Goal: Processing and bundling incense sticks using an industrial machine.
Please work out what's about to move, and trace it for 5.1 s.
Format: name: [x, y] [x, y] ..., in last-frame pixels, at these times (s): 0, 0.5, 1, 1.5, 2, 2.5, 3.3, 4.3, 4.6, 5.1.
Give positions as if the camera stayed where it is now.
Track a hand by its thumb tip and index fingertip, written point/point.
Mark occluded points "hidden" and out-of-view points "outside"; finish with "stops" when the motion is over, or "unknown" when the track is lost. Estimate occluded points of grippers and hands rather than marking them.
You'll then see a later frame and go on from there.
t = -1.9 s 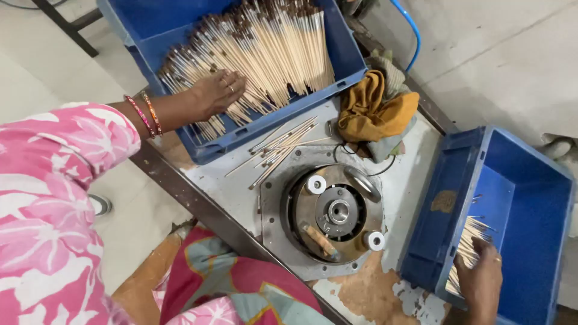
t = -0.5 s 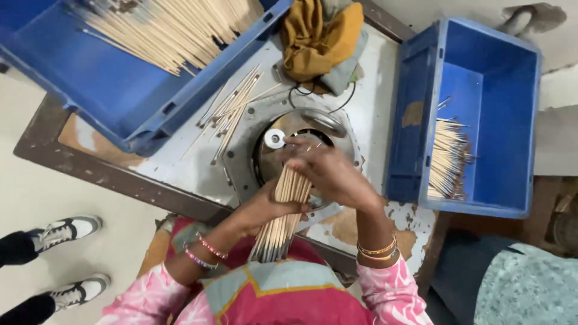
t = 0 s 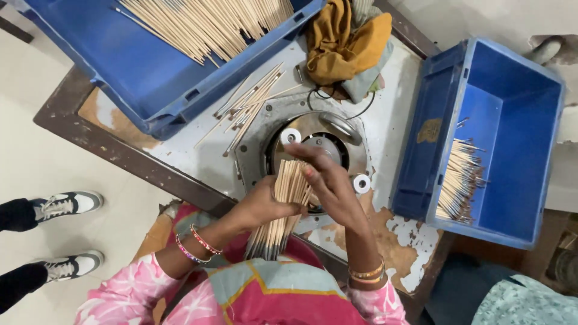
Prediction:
large bundle of wooden sticks: [281, 208] [241, 175] [238, 198] [259, 189] [264, 196] [248, 203] [251, 199] [261, 183] [248, 201] [258, 198]
small bunch of wooden sticks: hidden [389, 181] [342, 165] [377, 177] [324, 177] [331, 166] [381, 180] [407, 203] [327, 163] [337, 165]
left hand: [301, 211]/[303, 201] [260, 154]/[256, 153] [252, 189]/[253, 180] [283, 184]/[279, 176] [283, 201]/[277, 179] [263, 197]/[263, 185] [269, 195]/[265, 187] [284, 183]/[276, 168] [265, 194]/[264, 186] [282, 190]/[279, 181]
right hand: [297, 168]/[289, 149] [406, 182]/[397, 182] [329, 163]/[331, 162] [384, 175]/[370, 173] [324, 185]/[325, 172] [330, 171]/[331, 163] [363, 174]/[360, 169] [329, 187]/[331, 182] [327, 169]/[325, 162] [341, 179]/[343, 175]

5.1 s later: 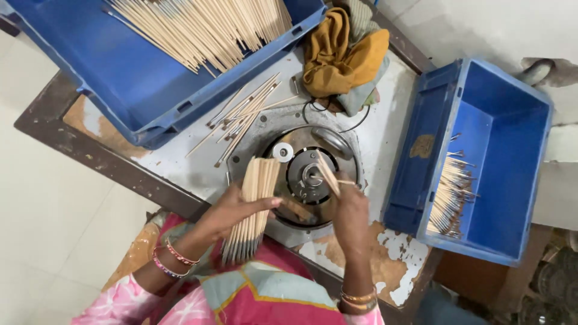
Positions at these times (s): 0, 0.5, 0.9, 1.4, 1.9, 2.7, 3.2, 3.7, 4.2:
large bundle of wooden sticks: [251, 209] [270, 197] [241, 213] [257, 205] [268, 198] [272, 196] [244, 211] [244, 209] [260, 200]
small bunch of wooden sticks: [331, 177] [296, 204] [323, 174] [344, 175] [296, 201] [313, 205] [332, 179] [322, 175] [354, 200]
left hand: [275, 202]/[272, 192] [284, 213]/[285, 190] [259, 205]/[258, 197] [281, 203]/[275, 184] [284, 215]/[286, 190] [281, 211]/[284, 186] [263, 211]/[263, 199] [260, 197]/[260, 188] [281, 207]/[277, 190]
right hand: [334, 191]/[337, 187] [297, 211]/[305, 205] [324, 183]/[328, 174] [344, 192]/[347, 181] [298, 211]/[301, 201] [307, 211]/[311, 204] [323, 182]/[321, 170] [330, 188]/[330, 178] [332, 200]/[333, 191]

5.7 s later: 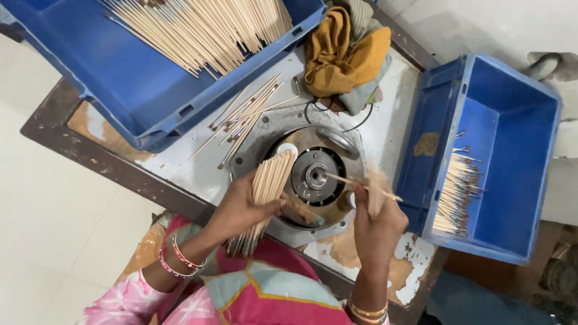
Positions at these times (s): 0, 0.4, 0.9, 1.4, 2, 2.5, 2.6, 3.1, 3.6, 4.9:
large bundle of wooden sticks: [264, 200] [248, 213] [246, 214] [268, 193] [270, 195] [243, 214] [247, 210] [248, 209] [263, 198] [262, 202]
small bunch of wooden sticks: [376, 193] [338, 181] [321, 173] [352, 197] [301, 207] [323, 176] [347, 183] [323, 175] [363, 201] [320, 202]
left hand: [281, 203]/[281, 183] [267, 213]/[268, 200] [265, 203]/[259, 190] [286, 207]/[284, 187] [280, 216]/[282, 188] [260, 209]/[261, 201] [267, 212]/[268, 202] [264, 202]/[265, 189] [283, 207]/[281, 196] [282, 217]/[280, 191]
right hand: [357, 186]/[358, 184] [327, 184]/[325, 169] [330, 187]/[332, 172] [338, 204]/[333, 188] [294, 217]/[290, 206] [323, 186]/[323, 177] [330, 185]/[327, 175] [331, 188]/[333, 179] [340, 202]/[339, 193] [302, 208]/[310, 191]

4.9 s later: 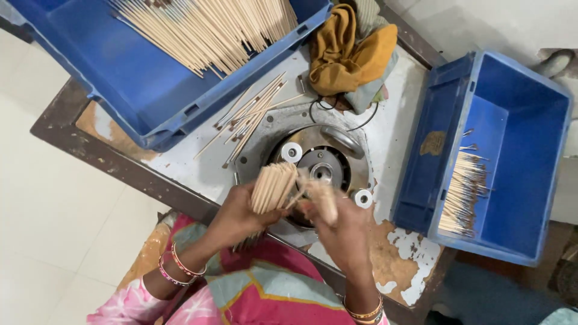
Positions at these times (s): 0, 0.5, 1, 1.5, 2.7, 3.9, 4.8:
large bundle of wooden sticks: [266, 200] [247, 210] [258, 193] [261, 203] [250, 210] [269, 193] [257, 214]
small bunch of wooden sticks: [323, 200] [324, 172] [356, 182] [316, 201] [326, 174] [384, 201] [328, 181]
left hand: [285, 215]/[283, 189] [262, 204]/[263, 198] [282, 197]/[277, 184] [280, 217]/[277, 198] [265, 204]/[265, 198] [287, 200]/[286, 173] [276, 207]/[271, 192]
right hand: [306, 206]/[314, 189] [326, 179]/[332, 173] [355, 190]/[362, 179] [304, 209]/[310, 192] [330, 186]/[336, 177] [351, 196]/[352, 191] [336, 192]/[337, 178]

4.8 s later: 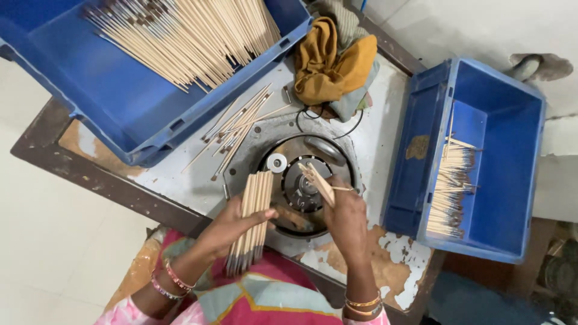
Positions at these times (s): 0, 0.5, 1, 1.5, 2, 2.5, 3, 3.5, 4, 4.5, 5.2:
large bundle of wooden sticks: [251, 221] [272, 201] [241, 222] [249, 219] [270, 203] [243, 221] [248, 223] [144, 73] [148, 39] [138, 73] [279, 133]
small bunch of wooden sticks: [320, 185] [309, 208] [322, 183] [319, 183] [300, 214] [322, 183] [317, 182] [380, 208] [337, 260] [446, 219] [448, 217]
left hand: [270, 213]/[264, 198] [279, 222]/[283, 194] [261, 219]/[261, 209] [270, 211]/[265, 199] [277, 224]/[282, 198] [261, 217]/[261, 209] [269, 219]/[269, 204] [185, 42]/[171, 42] [169, 29]/[184, 15] [165, 77]/[165, 67] [264, 162]/[298, 129]
right hand: [329, 196]/[329, 181] [301, 220]/[308, 213] [321, 188]/[328, 176] [329, 198]/[333, 177] [292, 222]/[300, 215] [319, 191]/[325, 186] [326, 195]/[328, 179] [370, 191]/[372, 182] [323, 259]/[320, 248] [433, 209]/[438, 197] [363, 166]/[401, 121]

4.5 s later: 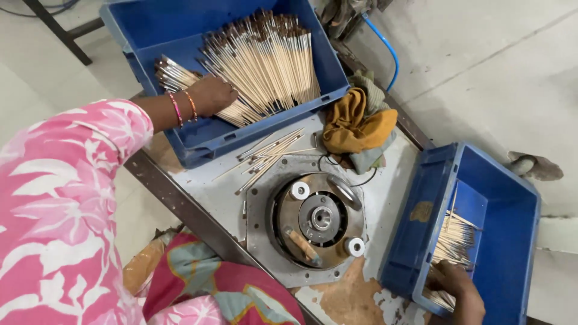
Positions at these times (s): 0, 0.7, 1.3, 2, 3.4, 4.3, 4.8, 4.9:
large bundle of wooden sticks: [206, 94] [317, 156] [285, 257] [262, 210] [252, 230] [275, 224] [254, 231] [257, 231]
few wooden sticks: hidden hidden hidden [388, 236] [338, 208] [338, 231] [330, 210] [341, 213]
left hand: [225, 102]/[227, 94] [300, 176]/[332, 156] [307, 266]/[312, 251] [286, 215]/[281, 201] [272, 226]/[270, 215] [291, 229]/[290, 212] [275, 224]/[272, 215] [276, 226]/[274, 212]
right hand: [429, 278]/[435, 267] [383, 189]/[416, 162] [312, 212]/[303, 203] [396, 236]/[383, 235] [331, 210]/[328, 208] [344, 226]/[336, 221] [335, 219]/[335, 213] [330, 217]/[327, 208]

